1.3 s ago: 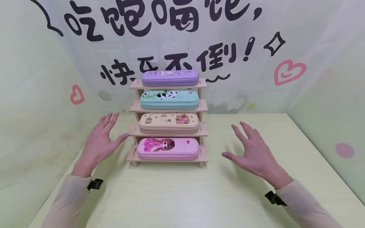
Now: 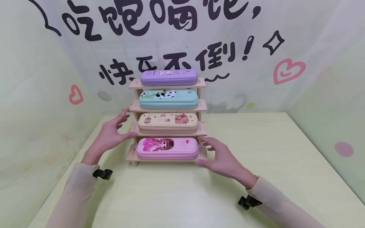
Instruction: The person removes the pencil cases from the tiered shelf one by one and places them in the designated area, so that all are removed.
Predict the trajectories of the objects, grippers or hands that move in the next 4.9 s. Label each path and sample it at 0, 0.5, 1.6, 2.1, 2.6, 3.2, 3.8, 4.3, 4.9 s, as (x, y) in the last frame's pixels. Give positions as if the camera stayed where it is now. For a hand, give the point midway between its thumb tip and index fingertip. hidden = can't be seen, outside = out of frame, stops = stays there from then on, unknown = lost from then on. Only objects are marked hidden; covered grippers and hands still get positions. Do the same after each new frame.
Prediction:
pink pencil case with girl picture: (168, 148) (168, 148) (167, 149) (166, 148) (167, 149) (170, 150) (187, 151) (203, 148) (228, 147)
right hand: (197, 150) (191, 150) (189, 149) (188, 148) (189, 149) (191, 150) (208, 150) (225, 149) (253, 147)

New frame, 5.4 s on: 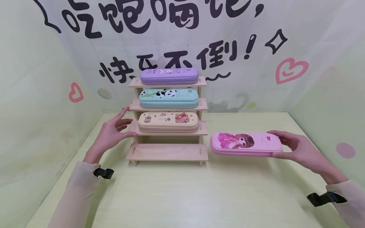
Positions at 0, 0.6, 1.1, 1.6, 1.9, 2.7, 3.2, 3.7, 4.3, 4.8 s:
pink pencil case with girl picture: (246, 144) (251, 135) (247, 128) (245, 124) (242, 123) stops
right hand: (272, 144) (275, 135) (269, 127) (265, 122) (262, 122) (260, 122) (259, 122) (260, 122) (262, 129) (246, 140)

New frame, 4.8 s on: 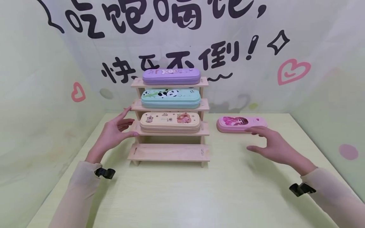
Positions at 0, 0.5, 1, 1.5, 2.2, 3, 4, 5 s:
cream pencil case with cartoon prints: (170, 122) (170, 122) (170, 122) (170, 122) (170, 122) (169, 123) (170, 124) (183, 126)
right hand: (248, 140) (229, 138) (207, 130) (198, 124) (195, 123) (192, 125) (191, 125) (204, 126)

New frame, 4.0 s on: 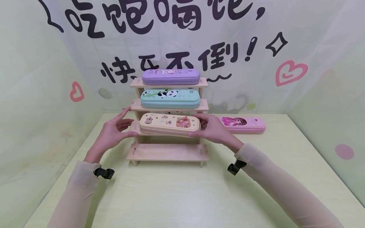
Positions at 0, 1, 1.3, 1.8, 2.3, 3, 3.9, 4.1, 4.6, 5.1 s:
cream pencil case with cartoon prints: (169, 124) (182, 126) (190, 126) (203, 128) (222, 130) (246, 130) (253, 139) (251, 139) stops
right hand: (190, 125) (203, 126) (212, 126) (226, 128) (246, 131) (272, 131) (276, 139) (273, 139) stops

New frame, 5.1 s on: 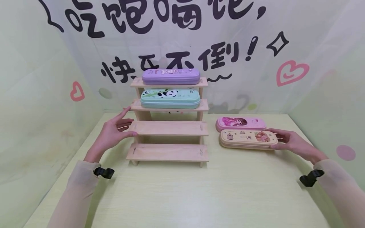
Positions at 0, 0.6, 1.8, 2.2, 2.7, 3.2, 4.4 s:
right hand: (271, 138) (270, 138) (269, 138) (272, 137) (262, 132) (237, 130) (198, 99)

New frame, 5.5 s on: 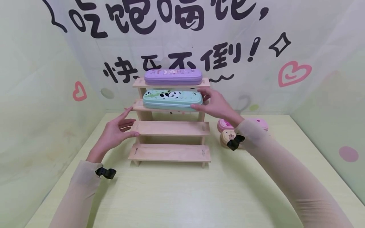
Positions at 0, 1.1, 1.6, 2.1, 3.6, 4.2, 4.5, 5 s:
mint green panda pencil case: (173, 100) (176, 101) (176, 101) (178, 102) (196, 117) (209, 127) (219, 135) (237, 142)
right hand: (194, 99) (197, 100) (197, 100) (200, 101) (220, 117) (235, 128) (246, 134) (264, 143)

